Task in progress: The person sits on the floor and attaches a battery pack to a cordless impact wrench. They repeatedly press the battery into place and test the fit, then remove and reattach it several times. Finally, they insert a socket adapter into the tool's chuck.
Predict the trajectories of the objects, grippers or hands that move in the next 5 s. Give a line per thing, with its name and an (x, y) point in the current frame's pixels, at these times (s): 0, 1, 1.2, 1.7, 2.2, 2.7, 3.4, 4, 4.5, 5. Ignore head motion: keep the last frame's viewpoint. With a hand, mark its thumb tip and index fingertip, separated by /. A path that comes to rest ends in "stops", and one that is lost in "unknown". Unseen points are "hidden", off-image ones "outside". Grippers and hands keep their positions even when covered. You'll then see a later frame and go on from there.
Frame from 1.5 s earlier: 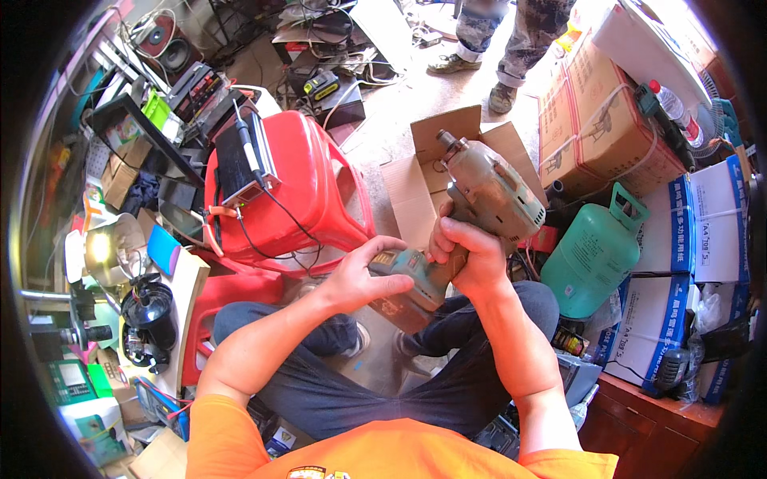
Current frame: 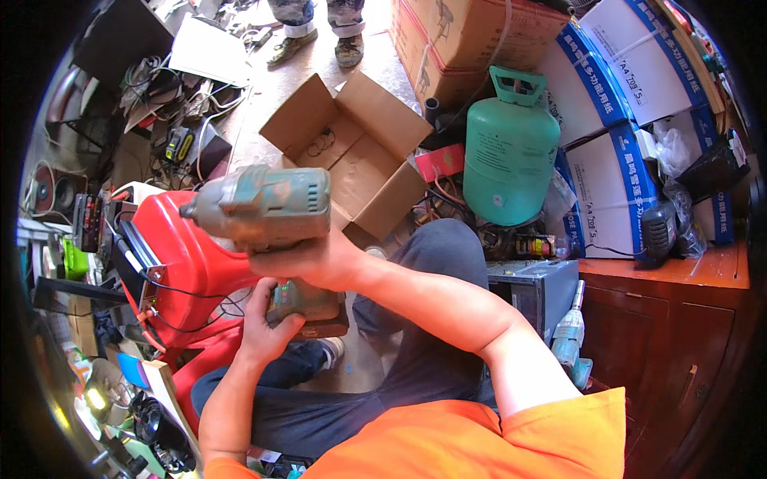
worn teal impact wrench with bare square drive: (266, 222) (262, 216) (262, 212) (255, 224) (276, 209) (280, 211) (285, 210) (291, 209) stops
black battery pack with orange label: (309, 321) (315, 322) (315, 323) (316, 324) (306, 327) (309, 329) (308, 336) (310, 339) stops
left hand: (300, 316)/(284, 276) (294, 318)/(278, 279) (294, 319)/(280, 280) (302, 321)/(284, 285) (310, 316)/(292, 278) (315, 316)/(294, 278) (313, 323)/(291, 283) (312, 326)/(295, 285) stops
right hand: (257, 265)/(246, 235) (251, 268)/(238, 233) (248, 262)/(237, 227) (251, 271)/(237, 229) (260, 242)/(251, 224) (265, 251)/(255, 230) (273, 266)/(246, 233) (277, 261)/(269, 251) (281, 268)/(270, 259) (284, 274)/(274, 261)

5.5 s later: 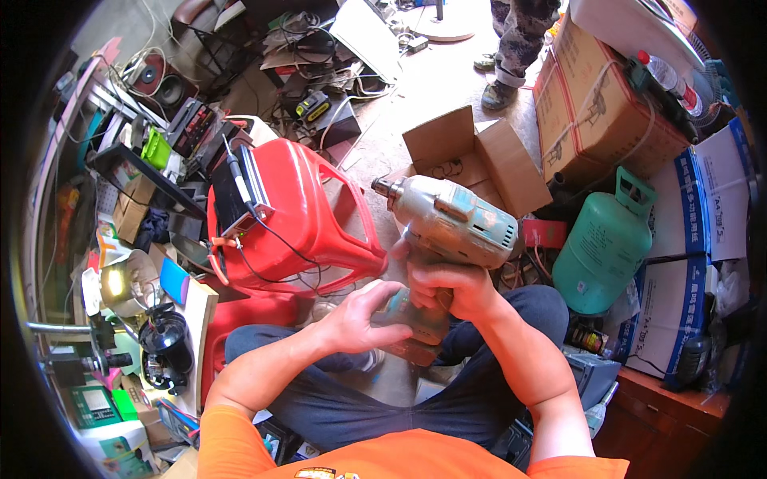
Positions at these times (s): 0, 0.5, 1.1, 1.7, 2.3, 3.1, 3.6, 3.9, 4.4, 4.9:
right hand: (420, 273)/(405, 254) (421, 279)/(413, 265) (421, 283)/(411, 272) (425, 277)/(407, 259) stops

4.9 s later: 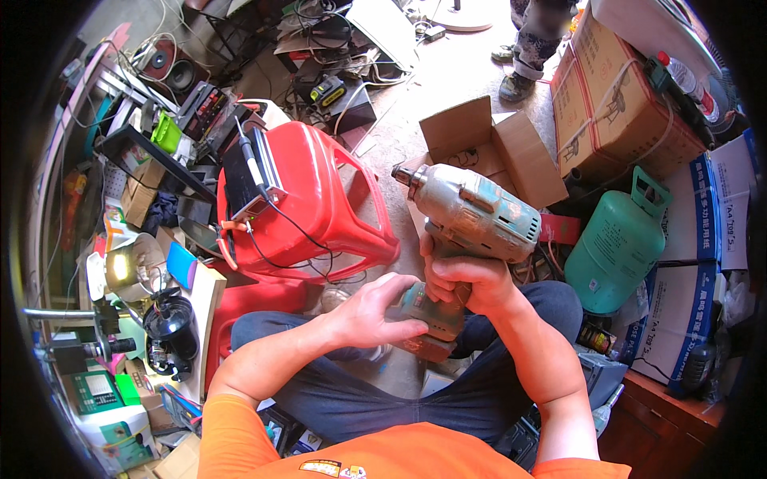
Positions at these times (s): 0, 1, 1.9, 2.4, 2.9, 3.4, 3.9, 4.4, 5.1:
worn teal impact wrench with bare square drive: (472, 223) (471, 223) (469, 223) (469, 223) (468, 223) (470, 221) (467, 220) (447, 220) (410, 155)
black battery pack with orange label: (423, 340) (423, 340) (423, 339) (422, 340) (422, 339) (422, 340) (420, 340) (416, 337) (347, 287)
right hand: (441, 269)/(426, 249) (441, 267)/(427, 249) (439, 270)/(423, 250) (439, 269)/(425, 251) (439, 269)/(424, 250) (439, 266)/(427, 250) (436, 262)/(424, 248) (419, 266)/(408, 249) (376, 200)/(387, 171)

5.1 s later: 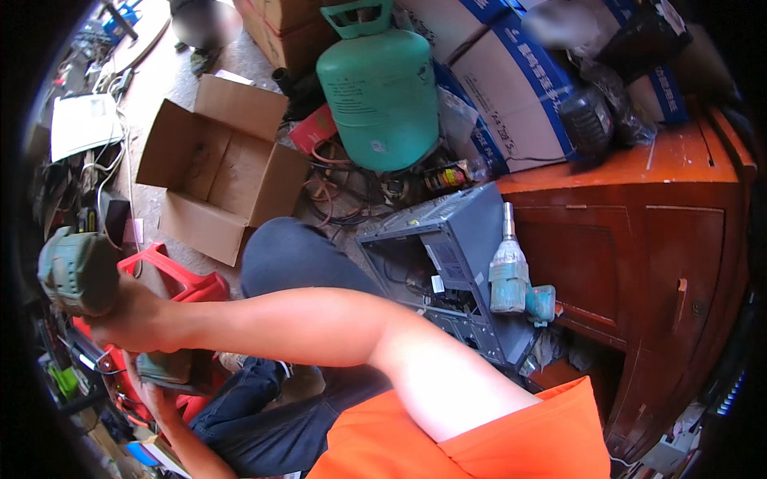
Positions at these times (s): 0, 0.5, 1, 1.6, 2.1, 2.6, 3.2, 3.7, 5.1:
worn teal impact wrench with bare square drive: (86, 283) (99, 225) (86, 252) (94, 242) (108, 239) (108, 248) (122, 270) (120, 253) (119, 244)
black battery pack with orange label: (177, 378) (171, 362) (173, 377) (167, 376) (174, 383) (213, 364) (231, 366) (239, 359) (227, 361)
left hand: (144, 383)/(130, 341) (169, 361)/(134, 332) (168, 382)/(137, 341) (166, 376)/(133, 347) (170, 384)/(142, 351) (223, 377)/(174, 338) (241, 380)/(191, 326) (246, 380)/(192, 314) (203, 359)/(212, 336)
right hand: (102, 335)/(88, 313) (101, 308)/(112, 318) (94, 292)/(99, 295) (90, 263)/(91, 266) (112, 272)/(103, 267) (131, 316)/(126, 296) (156, 343)/(147, 304) (160, 322)/(152, 297) (165, 318)/(150, 301)

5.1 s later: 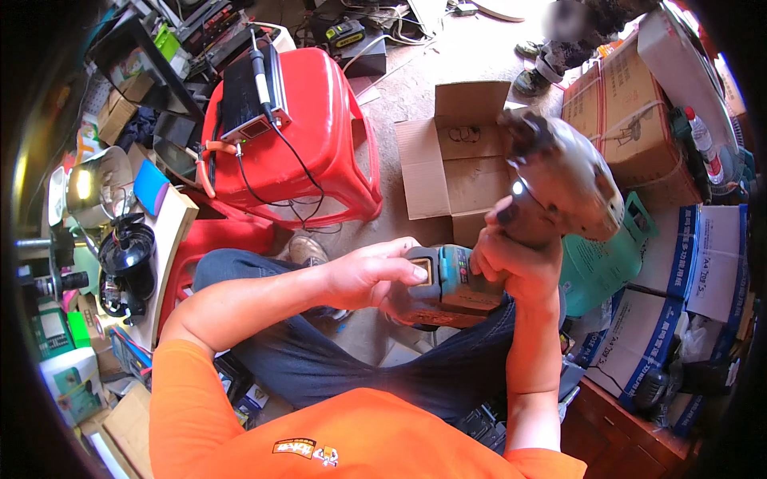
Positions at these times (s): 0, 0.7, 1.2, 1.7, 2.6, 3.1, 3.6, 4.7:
worn teal impact wrench with bare square drive: (554, 186) (493, 184) (496, 191) (504, 188) (521, 161) (534, 167) (567, 172) (647, 55)
black battery pack with orange label: (429, 296) (434, 315) (431, 318) (433, 317) (428, 264) (427, 234) (437, 261) (418, 262)
left hand: (421, 273)/(431, 266) (418, 326)/(436, 262) (417, 331)/(429, 265) (419, 330)/(428, 263) (447, 268)/(446, 208) (440, 249)/(431, 177) (433, 287)/(437, 210) (422, 262)/(423, 222)
right hand: (488, 240)/(492, 216) (445, 243)/(446, 221) (448, 252)/(451, 231) (453, 254)/(459, 230) (453, 185)/(464, 187) (466, 166)/(473, 171) (513, 154)/(517, 163) (626, 50)/(625, 53)

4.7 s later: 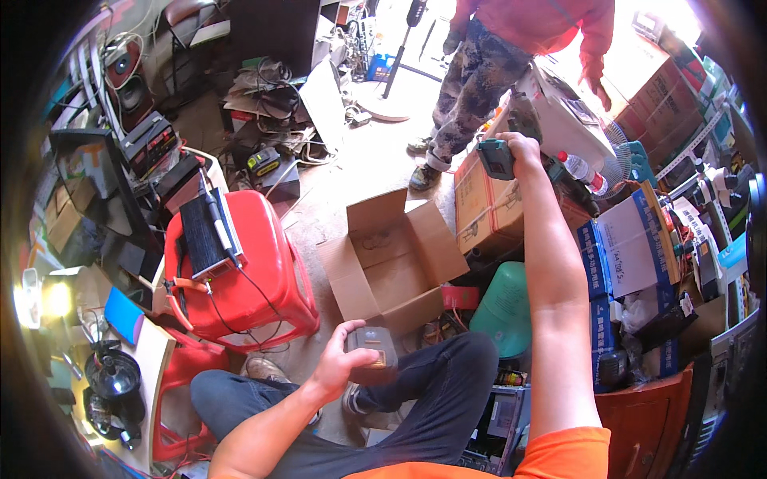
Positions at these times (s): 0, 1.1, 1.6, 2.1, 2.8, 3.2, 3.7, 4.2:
black battery pack with orange label: (372, 354) (379, 354) (384, 343) (398, 363) (358, 349) (342, 370) (350, 345) (361, 366)
impact wrench with long socket: (536, 432) (536, 432) (536, 432) (562, 430) (468, 293) (428, 312) (452, 307) (438, 307)
left hand: (375, 353)/(365, 325) (351, 346)/(360, 318) (343, 326)/(379, 324) (367, 343)/(391, 337) (348, 331)/(359, 320) (334, 325)/(345, 343) (342, 325)/(351, 316) (354, 328)/(360, 332)
right hand: (498, 133)/(497, 136) (576, 168)/(576, 168) (529, 467)/(548, 447) (548, 444)/(555, 434) (432, 328)/(418, 296) (394, 347)/(379, 317) (410, 331)/(400, 302) (404, 333)/(397, 303)

